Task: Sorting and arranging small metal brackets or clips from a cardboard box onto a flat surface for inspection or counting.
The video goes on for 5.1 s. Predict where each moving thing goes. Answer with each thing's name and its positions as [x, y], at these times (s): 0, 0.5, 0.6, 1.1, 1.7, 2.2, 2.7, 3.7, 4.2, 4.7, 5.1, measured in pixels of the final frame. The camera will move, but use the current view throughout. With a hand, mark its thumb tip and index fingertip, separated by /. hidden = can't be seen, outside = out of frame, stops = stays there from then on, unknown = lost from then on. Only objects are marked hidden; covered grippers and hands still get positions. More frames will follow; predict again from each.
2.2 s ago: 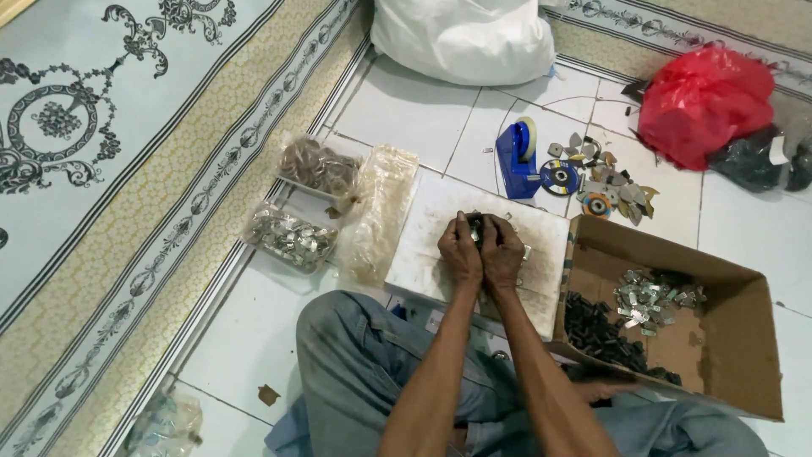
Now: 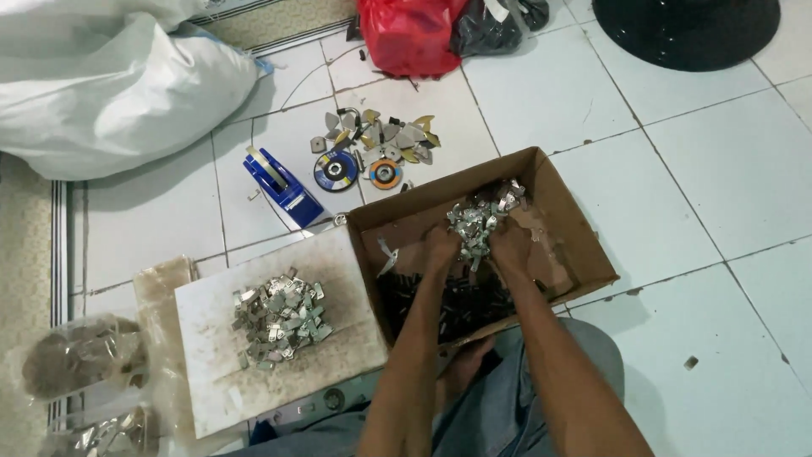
heap of silver metal brackets: [280, 319] [280, 319] [280, 319] [280, 319] [280, 319] [280, 319] [280, 319] [270, 319] [263, 327] stops
handful of metal brackets: [473, 228] [481, 217] [482, 216] [490, 219] [489, 227] [474, 252] [221, 380] hidden hidden hidden hidden
left hand: [454, 226]/[451, 239] [473, 227]/[473, 223] [478, 225]/[479, 220] [457, 212]/[461, 202] [469, 214]/[460, 215] [452, 258]/[442, 237] [184, 402]/[212, 366] [158, 412]/[150, 382] [197, 404]/[167, 389] [227, 387]/[204, 372] [432, 314]/[436, 284]
right hand: [502, 223]/[507, 223] [493, 217]/[498, 218] [496, 213]/[500, 219] [520, 213]/[511, 213] [508, 212]/[506, 212] [485, 218]/[485, 215] [222, 348]/[227, 343] [250, 414]/[231, 352] [254, 394]/[243, 343] [370, 317]/[361, 305] [463, 270]/[461, 260]

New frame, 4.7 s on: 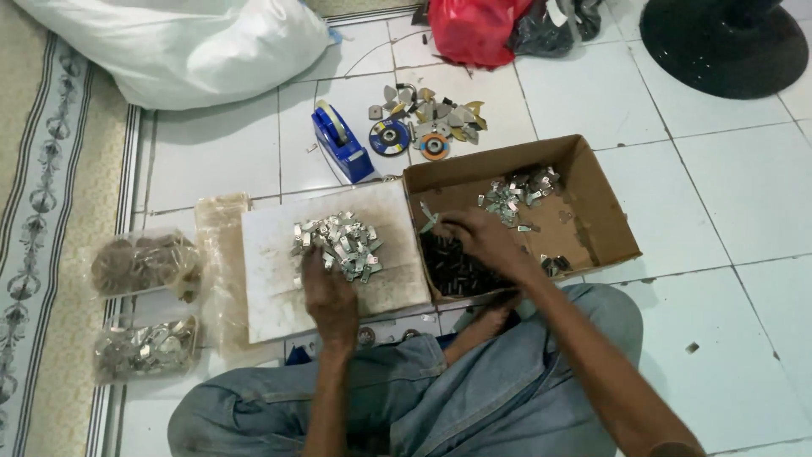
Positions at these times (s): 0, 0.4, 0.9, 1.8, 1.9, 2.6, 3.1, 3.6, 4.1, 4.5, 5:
handful of metal brackets: hidden hidden hidden hidden hidden [531, 181] [534, 182] [540, 165] [544, 164] [548, 169] [548, 170]
left hand: [338, 264]/[324, 246] [493, 251]/[500, 225] [499, 264]/[506, 232] [498, 261]/[506, 233] [497, 262]/[505, 233] [504, 228]/[495, 203] [515, 189]/[505, 185] [525, 165]/[514, 177] [538, 162]/[536, 157] [527, 157]/[524, 153] [545, 167]/[539, 155]
right hand: [454, 232]/[448, 220] [518, 223]/[516, 215] [520, 205]/[529, 198] [523, 219]/[532, 215] [518, 213]/[522, 209] [560, 170]/[570, 166] [551, 165]/[567, 162] [536, 163]/[543, 171] [544, 174]/[539, 174] [560, 161]/[555, 163] [561, 168]/[552, 172]

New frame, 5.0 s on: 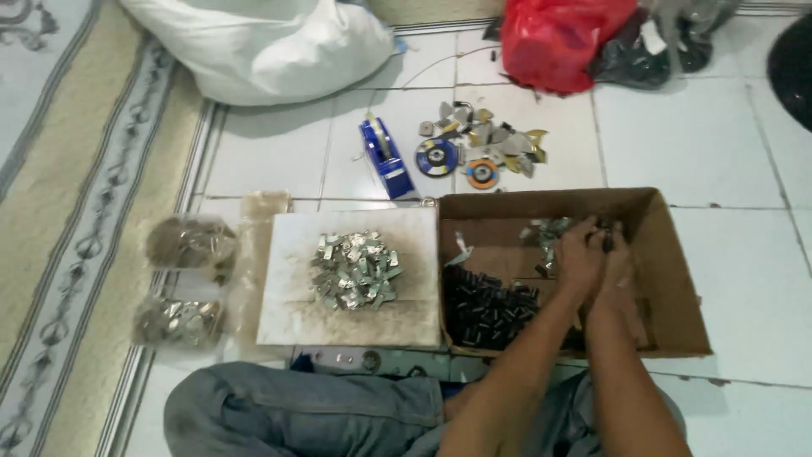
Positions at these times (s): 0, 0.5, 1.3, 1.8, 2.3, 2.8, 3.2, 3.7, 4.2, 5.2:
heap of silver metal brackets: [354, 269] [354, 269] [354, 269] [359, 259] [362, 253] [363, 250] [366, 249] [366, 257] [365, 252] [357, 279]
handful of metal brackets: [601, 237] [473, 274] [282, 287] hidden hidden hidden hidden hidden hidden hidden
left hand: [599, 233]/[595, 217] [466, 273]/[461, 250] [300, 289]/[290, 270] [293, 297]/[291, 275] [306, 298]/[298, 274] [310, 287]/[288, 268] [316, 288]/[292, 268] [309, 288]/[290, 267] [325, 289]/[305, 263] [375, 266]/[358, 240]
right hand: [621, 235]/[610, 236] [509, 234]/[498, 239] [299, 269]/[301, 261] [310, 294]/[304, 280] [328, 296]/[319, 268] [330, 286]/[341, 251] [329, 295]/[343, 253] [327, 311]/[340, 255] [340, 309]/[336, 256] [468, 258]/[478, 225]

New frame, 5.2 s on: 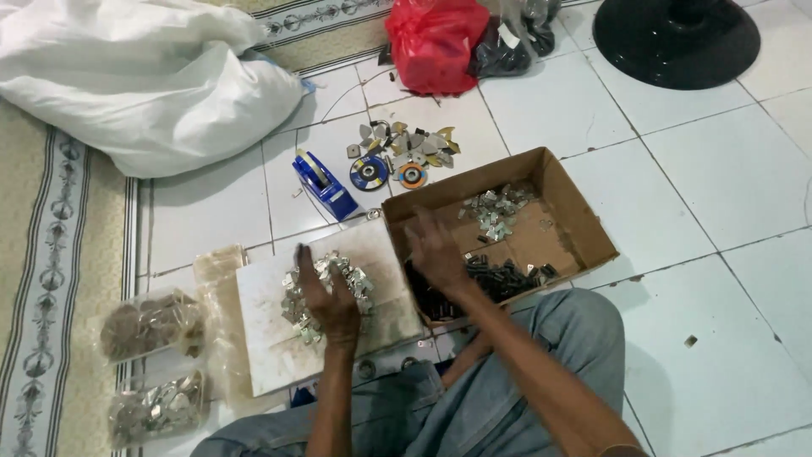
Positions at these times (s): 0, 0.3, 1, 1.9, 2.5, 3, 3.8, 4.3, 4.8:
handful of metal brackets: [495, 211] [495, 211] [488, 191] [485, 197] [501, 198] [390, 236] [271, 305] hidden hidden
left hand: [336, 265]/[313, 247] [454, 225]/[451, 213] [477, 184]/[481, 198] [473, 190]/[470, 189] [497, 192]/[487, 193] [374, 249]/[366, 236] [258, 314]/[245, 304] [242, 304]/[240, 289] [211, 330]/[224, 302]
right hand: [414, 235]/[414, 205] [507, 211]/[531, 191] [499, 197]/[505, 190] [499, 184]/[500, 191] [517, 193]/[514, 198] [394, 226]/[397, 231] [266, 299]/[267, 292] [280, 302]/[266, 298] [315, 360]/[290, 291]

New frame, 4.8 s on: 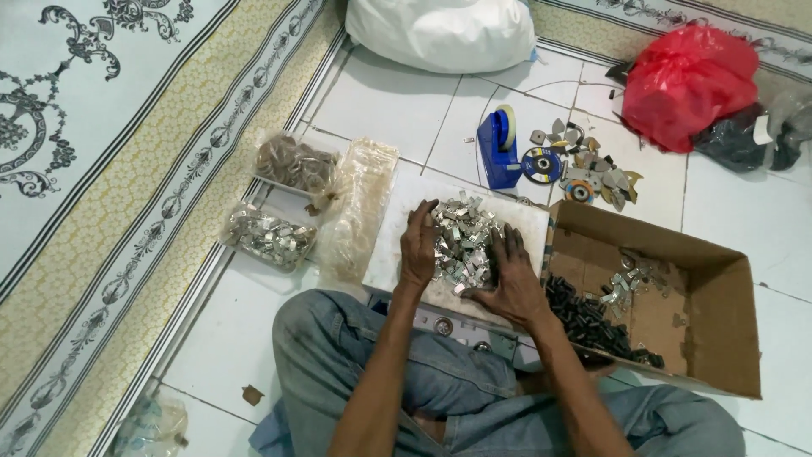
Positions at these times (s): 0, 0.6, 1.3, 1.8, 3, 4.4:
loose silver metal brackets: [631, 279] [631, 279] [631, 279] [631, 279] [631, 279] [649, 277]
left hand: [429, 216]/[439, 200] [450, 229]/[448, 211] [567, 251]/[575, 240] [625, 301]/[638, 295] [610, 313]/[626, 310] [611, 322]/[631, 304]
right hand: [466, 296]/[490, 228] [464, 217]/[464, 203] [668, 310]/[664, 302] [655, 328]/[644, 317] [656, 325]/[651, 318] [652, 302]/[653, 287]

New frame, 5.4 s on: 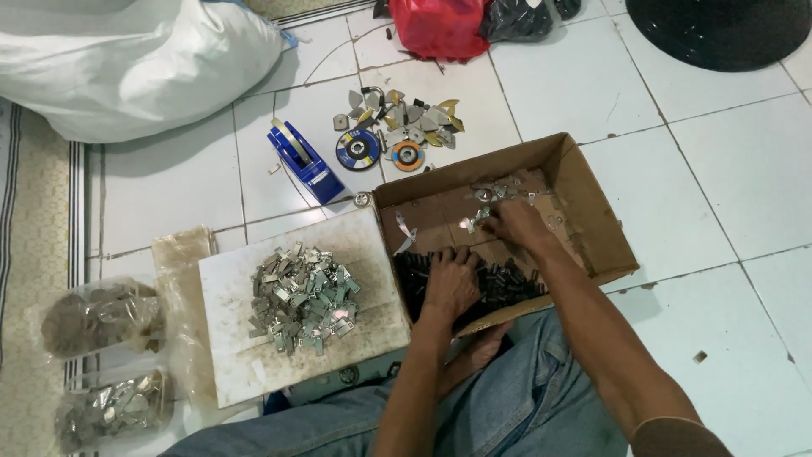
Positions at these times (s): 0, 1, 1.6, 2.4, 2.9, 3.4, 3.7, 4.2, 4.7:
left hand: [471, 278]/[474, 257] [470, 279]/[476, 259] [468, 276]/[476, 258] [471, 274]/[477, 260] [471, 277]/[476, 263] [476, 274]/[475, 263] [464, 263]/[466, 251] [468, 253]/[464, 223] [483, 216]/[478, 223]
right hand: [489, 226]/[498, 222] [505, 209]/[512, 203] [518, 198]/[526, 202] [509, 212]/[543, 222] [495, 219]/[510, 215] [494, 242]/[493, 244] [519, 203]/[536, 191] [477, 214]/[507, 191] [489, 204]/[497, 208]

